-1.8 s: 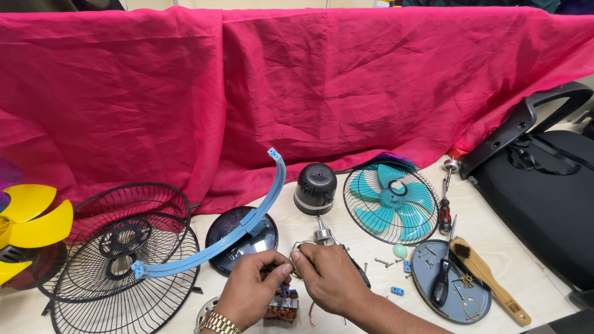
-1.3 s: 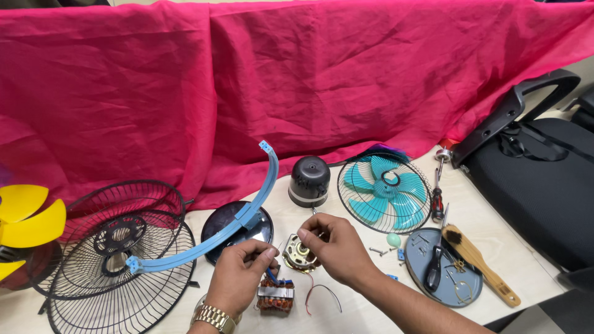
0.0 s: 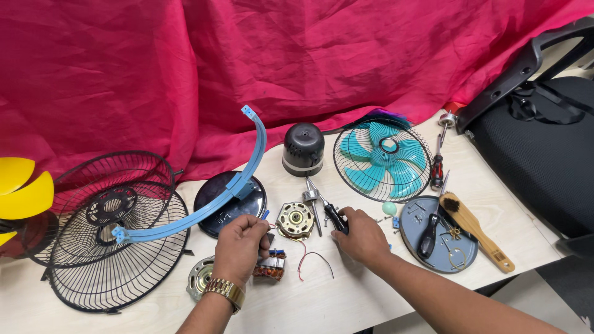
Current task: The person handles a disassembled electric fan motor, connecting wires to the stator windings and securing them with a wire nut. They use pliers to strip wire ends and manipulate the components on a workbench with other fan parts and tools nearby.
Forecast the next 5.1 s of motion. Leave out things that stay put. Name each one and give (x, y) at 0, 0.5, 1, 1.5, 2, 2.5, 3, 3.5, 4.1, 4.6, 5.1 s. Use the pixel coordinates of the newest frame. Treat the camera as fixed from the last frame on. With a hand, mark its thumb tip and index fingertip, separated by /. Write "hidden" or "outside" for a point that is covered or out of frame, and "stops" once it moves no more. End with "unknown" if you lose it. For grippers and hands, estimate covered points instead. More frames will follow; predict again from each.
motor stator with copper windings and blue wires: (269, 265) (269, 266) (268, 265) (264, 261) (269, 259) (267, 259) (274, 264) (274, 254) stops
long black-handled flat screwdriver: (434, 216) (434, 216) (435, 202) (404, 196) (297, 195) (294, 185) (303, 189) (309, 195) (296, 200) (287, 196) (283, 195)
left hand: (266, 222)/(269, 229) (259, 220)/(268, 225) (253, 219)/(251, 211) (261, 216)/(257, 214) (287, 218)/(286, 213) (284, 217)/(283, 218) (279, 219)/(278, 218) (262, 214)/(258, 216) (267, 224)/(264, 222) (270, 226)/(265, 224) (271, 227)/(266, 224)
right hand: (334, 234)/(345, 216) (359, 234)/(363, 222) (412, 223)/(436, 209) (394, 202)/(406, 199) (289, 216)/(294, 211) (289, 210)/(292, 206) (296, 214)/(300, 209) (312, 220)/(314, 210) (324, 233)/(312, 228) (317, 231)/(305, 228) (317, 232)/(306, 229)

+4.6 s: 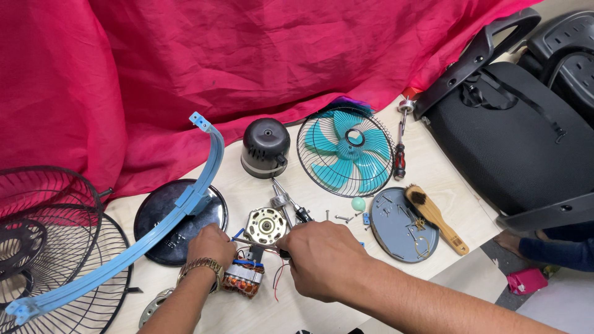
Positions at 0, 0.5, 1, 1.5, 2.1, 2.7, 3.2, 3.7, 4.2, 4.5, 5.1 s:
motor stator with copper windings and blue wires: (244, 276) (243, 276) (243, 275) (244, 277) (243, 274) (244, 273) (243, 275) (242, 282) (239, 283) (240, 281) (290, 326)
long black-handled flat screwdriver: (279, 249) (276, 248) (274, 248) (245, 241) (241, 240) (286, 250) (283, 261) (247, 254) (268, 254) (265, 265) (288, 257)
left hand: (232, 244)/(225, 242) (233, 245)/(226, 242) (233, 245)/(228, 243) (229, 245)/(225, 244) (228, 247)/(231, 245) (231, 249)/(230, 246) (229, 250)/(232, 246) (229, 251)/(232, 246) (230, 252)/(229, 252) (231, 253)/(229, 252) (255, 272)/(257, 270)
right hand: (303, 264)/(285, 257) (303, 265)/(287, 259) (304, 268)/(290, 261) (273, 261)/(276, 256) (269, 256)/(271, 252) (314, 273)/(303, 254) (304, 280)/(298, 271) (283, 290)/(283, 283) (293, 273)/(298, 271) (289, 297)/(290, 282) (300, 273)/(298, 263)

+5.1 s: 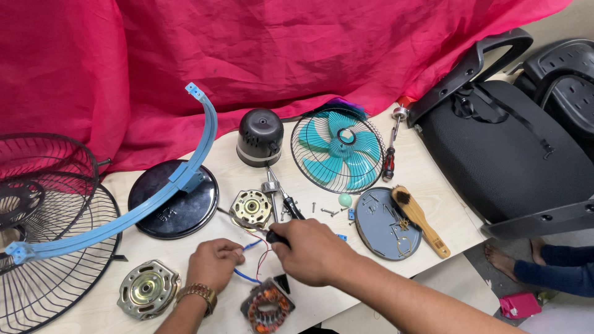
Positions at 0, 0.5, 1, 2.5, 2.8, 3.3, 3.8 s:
motor stator with copper windings and blue wires: (267, 306) (254, 285) (220, 270) (221, 274) (219, 270) (219, 266) (221, 266)
long black-handled flat screwdriver: (268, 235) (290, 209) (262, 210) (255, 186) stops
left hand: (239, 252)/(241, 251) (222, 228)/(224, 227) (224, 217)/(226, 216) (236, 213)/(235, 218) (231, 210)/(231, 214) (225, 208)/(227, 211) (229, 207)/(229, 209)
right hand: (276, 246)/(276, 239) (301, 231)/(300, 205) (252, 224)/(248, 198) (242, 220)/(252, 224) (237, 212)/(239, 224) (228, 210)/(237, 215) (241, 204)/(245, 207)

